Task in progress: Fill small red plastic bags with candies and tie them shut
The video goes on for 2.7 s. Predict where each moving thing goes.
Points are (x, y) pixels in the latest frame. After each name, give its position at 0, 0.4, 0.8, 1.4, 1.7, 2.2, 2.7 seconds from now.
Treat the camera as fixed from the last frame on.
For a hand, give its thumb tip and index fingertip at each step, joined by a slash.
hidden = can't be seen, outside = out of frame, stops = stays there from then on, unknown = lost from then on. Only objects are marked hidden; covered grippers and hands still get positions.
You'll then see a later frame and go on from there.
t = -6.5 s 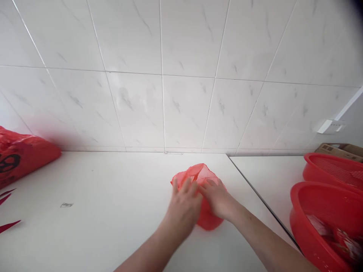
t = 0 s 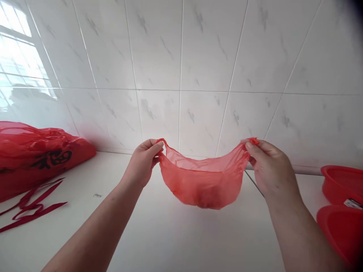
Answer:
small red plastic bag: (203, 181) (199, 183) (194, 191) (204, 193) (203, 193) (202, 195) (199, 194)
left hand: (166, 144)/(163, 150) (164, 144)/(162, 150) (188, 155)/(188, 155) (205, 176)/(206, 163) (193, 173)/(196, 177) (192, 177)/(193, 181) (181, 194)/(182, 198)
right hand: (244, 142)/(241, 141) (230, 143)/(224, 139) (221, 151)/(211, 163) (201, 160)/(198, 168) (204, 165)/(199, 173) (203, 174)/(199, 177) (210, 172)/(208, 170)

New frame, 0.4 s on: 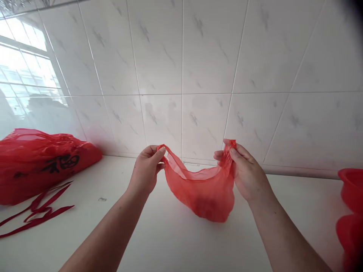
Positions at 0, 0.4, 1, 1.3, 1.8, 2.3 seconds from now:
small red plastic bag: (201, 190) (197, 198) (207, 201) (206, 200) (206, 202) (203, 201)
left hand: (166, 150)/(164, 156) (190, 160)/(190, 160) (208, 182)/(208, 168) (196, 179)/(198, 183) (195, 183)/(195, 187) (184, 201)/(185, 206)
right hand: (233, 148)/(226, 143) (224, 156)/(214, 168) (204, 166)/(201, 174) (207, 171)/(201, 179) (207, 180)/(202, 183) (214, 177)/(212, 175)

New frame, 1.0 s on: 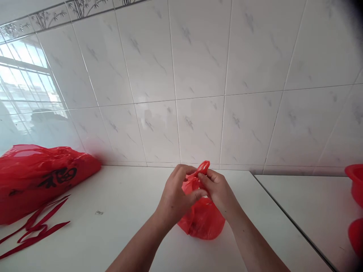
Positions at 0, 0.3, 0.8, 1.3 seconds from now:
left hand: (203, 191)/(202, 175) (191, 187)/(194, 191) (191, 191)/(191, 196) (180, 211)/(181, 217)
right hand: (197, 173)/(195, 182) (201, 178)/(196, 187) (203, 187)/(199, 190) (212, 183)/(210, 180)

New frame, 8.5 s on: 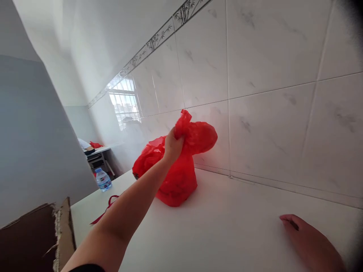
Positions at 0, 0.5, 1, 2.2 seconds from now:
small red plastic bag: (200, 138) (251, 205) (281, 215) (266, 263)
small red plastic bag: (183, 125) (208, 191) (200, 177) (208, 173)
left hand: (182, 137)/(183, 131) (238, 226)/(238, 195) (210, 192)/(212, 177) (235, 212)/(224, 212)
right hand: (284, 221)/(282, 222) (265, 220)/(277, 200) (304, 246)/(305, 248) outside

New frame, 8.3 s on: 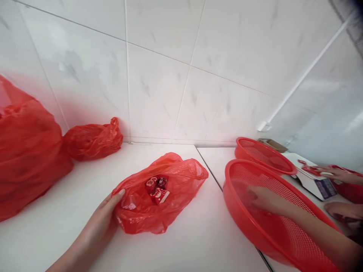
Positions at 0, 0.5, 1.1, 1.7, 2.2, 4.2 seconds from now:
small red plastic bag: (159, 193) (158, 193) (161, 193) (151, 198) (167, 187) (157, 191)
left hand: (129, 189)/(135, 184) (130, 191)/(135, 184) (128, 191)/(137, 184) (121, 200)/(117, 186) (119, 198)/(128, 199) (145, 145)/(150, 141)

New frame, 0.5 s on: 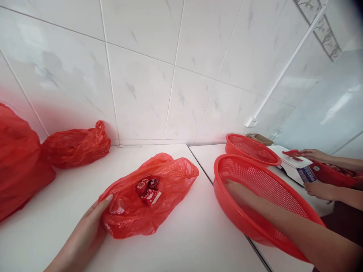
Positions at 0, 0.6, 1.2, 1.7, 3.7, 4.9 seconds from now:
small red plastic bag: (149, 195) (152, 194) (140, 200) (157, 187) (143, 192) (148, 198)
left hand: (118, 195)/(124, 187) (116, 195)/(126, 188) (108, 205)/(105, 192) (106, 204)/(116, 204) (129, 147)/(135, 142) (118, 208)/(119, 188)

